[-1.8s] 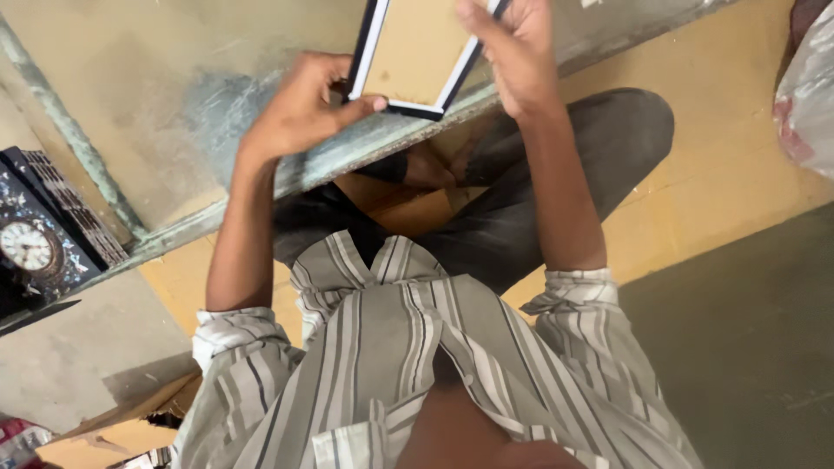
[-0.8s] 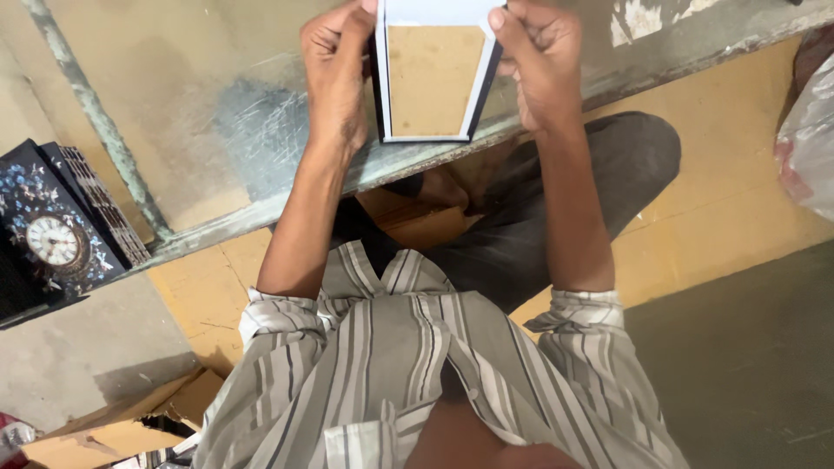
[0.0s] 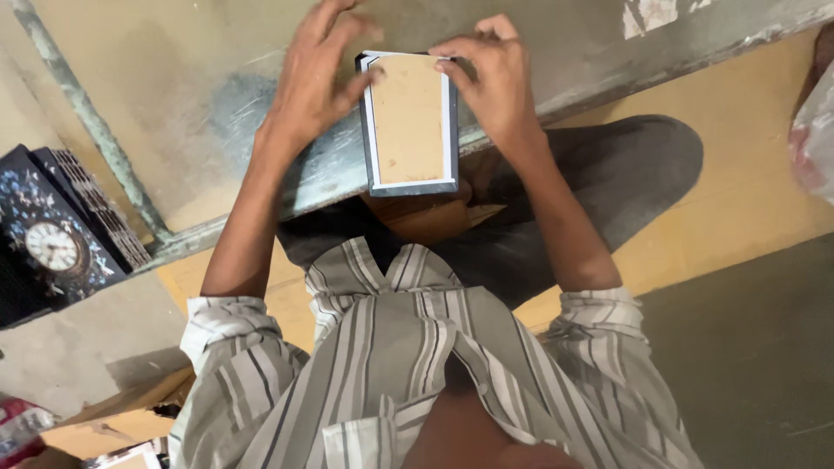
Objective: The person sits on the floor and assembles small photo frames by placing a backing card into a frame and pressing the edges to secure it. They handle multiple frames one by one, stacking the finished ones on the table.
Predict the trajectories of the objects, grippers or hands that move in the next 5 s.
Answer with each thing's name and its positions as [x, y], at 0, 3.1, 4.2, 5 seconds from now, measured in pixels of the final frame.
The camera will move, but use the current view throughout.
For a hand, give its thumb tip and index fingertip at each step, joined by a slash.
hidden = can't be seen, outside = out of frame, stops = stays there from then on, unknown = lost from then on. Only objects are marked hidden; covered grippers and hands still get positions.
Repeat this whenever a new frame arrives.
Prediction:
cardboard photo frame wrapped in dark printed paper: [408, 124] [28, 252] stops
left hand: [372, 73]/[373, 34] [58, 294]/outside outside outside
right hand: [438, 62]/[439, 46] [464, 95]/[524, 35] [437, 80]/[456, 20] [434, 82]/[451, 25]

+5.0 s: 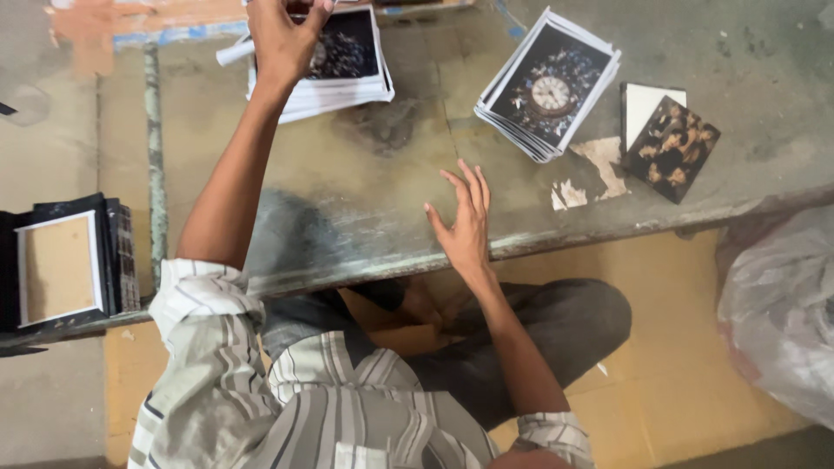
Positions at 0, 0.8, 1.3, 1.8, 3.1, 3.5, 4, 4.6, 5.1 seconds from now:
cardboard photo frame wrapped in dark printed paper: [332, 47] [399, 271] [406, 256] [416, 237] [430, 204] [393, 249] [422, 218] [415, 229] [419, 223]
left hand: outside/[315, 1] [405, 225]/[429, 160] [374, 242]/[401, 224] [398, 220]/[403, 210] [387, 227]/[383, 232] [374, 190]/[378, 154] [393, 209]/[418, 181] [384, 230]/[407, 213] [352, 195]/[355, 181]
right hand: [428, 209]/[446, 176] [422, 274]/[436, 255] [439, 236]/[442, 215] [444, 206]/[441, 200] [436, 242]/[496, 192] [434, 260]/[436, 249] [445, 204]/[450, 184] [413, 231]/[417, 204] [427, 251]/[480, 197]

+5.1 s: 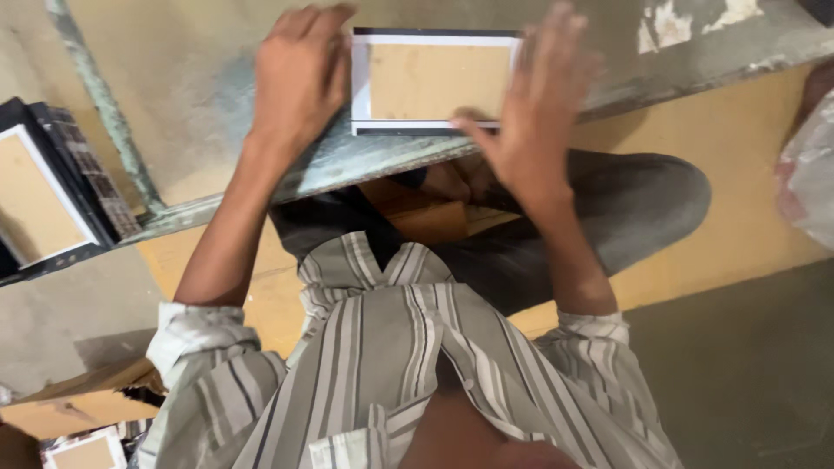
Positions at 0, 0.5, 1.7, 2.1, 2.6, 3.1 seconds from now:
cardboard photo frame wrapped in dark printed paper: [437, 81] [450, 57] [449, 104] [447, 103] [443, 107] [440, 109]
left hand: [339, 47]/[339, 23] [405, 60]/[368, 91] [404, 11]/[414, 60] [428, 26]/[438, 30] [407, 55]/[421, 51] [399, 40]/[411, 33]
right hand: [450, 119]/[527, 27] [488, 78]/outside [517, 21]/[494, 40] [499, 35]/[494, 43] [492, 58]/[482, 41] [490, 49]/[482, 28]

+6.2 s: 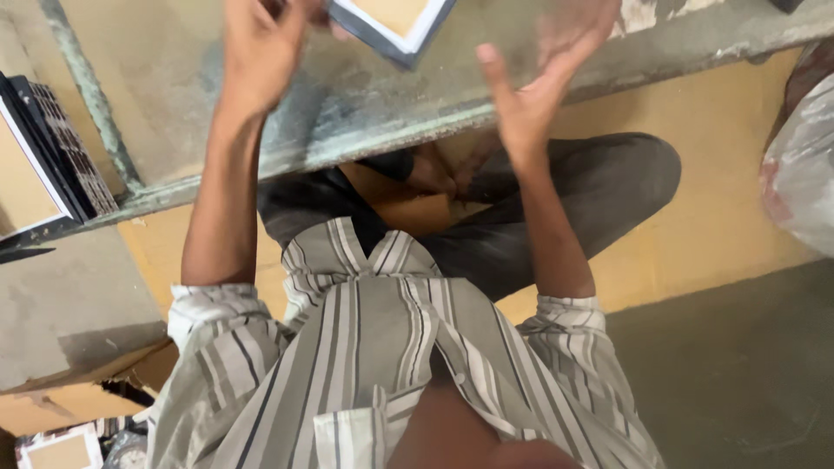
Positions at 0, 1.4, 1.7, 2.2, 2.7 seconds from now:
cardboard photo frame wrapped in dark printed paper: [391, 18] [429, 85] [432, 85] [415, 110] [407, 123]
left hand: outside [383, 25]/[397, 26] [397, 40]/[403, 14] [368, 40]/[381, 32] [395, 93]/[395, 46]
right hand: [487, 55]/[604, 2] [479, 29]/[465, 29] [480, 26]/[467, 23] [441, 58]/[442, 42] [430, 79]/[437, 51]

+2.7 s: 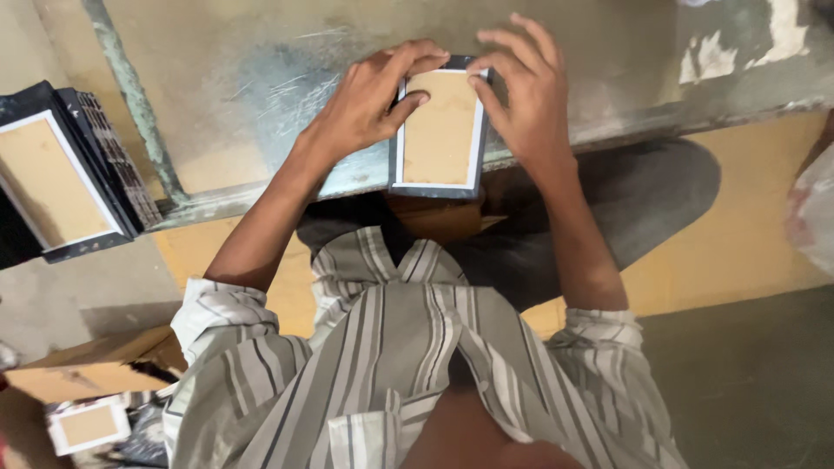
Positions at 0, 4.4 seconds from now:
cardboard photo frame wrapped in dark printed paper: [439, 126] [54, 196]
right hand: [468, 82]/[478, 53] outside

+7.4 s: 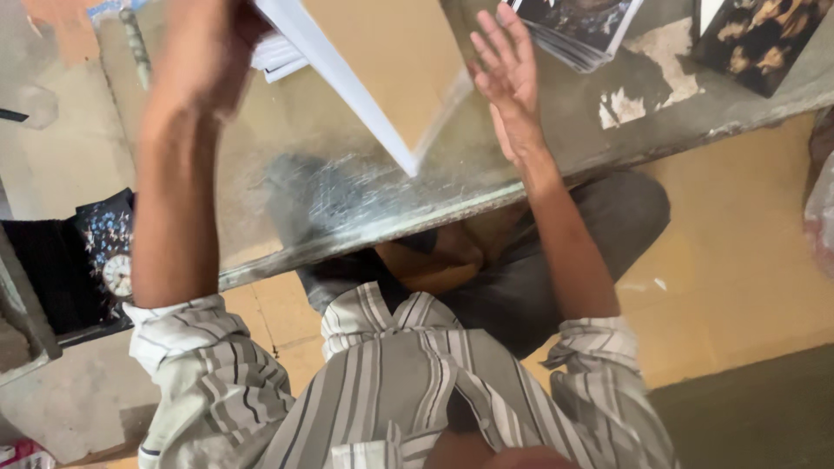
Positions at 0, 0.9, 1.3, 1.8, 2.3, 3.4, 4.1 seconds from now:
cardboard photo frame with white paper edges: [378, 65] [401, 176] [415, 141] [412, 157] [411, 146] [426, 185] [421, 145]
left hand: outside [371, 166]/[396, 143] [370, 122]/[385, 103] [382, 144]/[399, 123] [353, 116]/[349, 102] [390, 169]/[423, 134] [385, 133]/[411, 103]
right hand: [476, 88]/[497, 17] [451, 161]/[448, 137] [454, 113]/[462, 102] [426, 138]/[423, 117] [414, 162]/[458, 89] [446, 189]/[453, 155] [445, 128]/[443, 104]

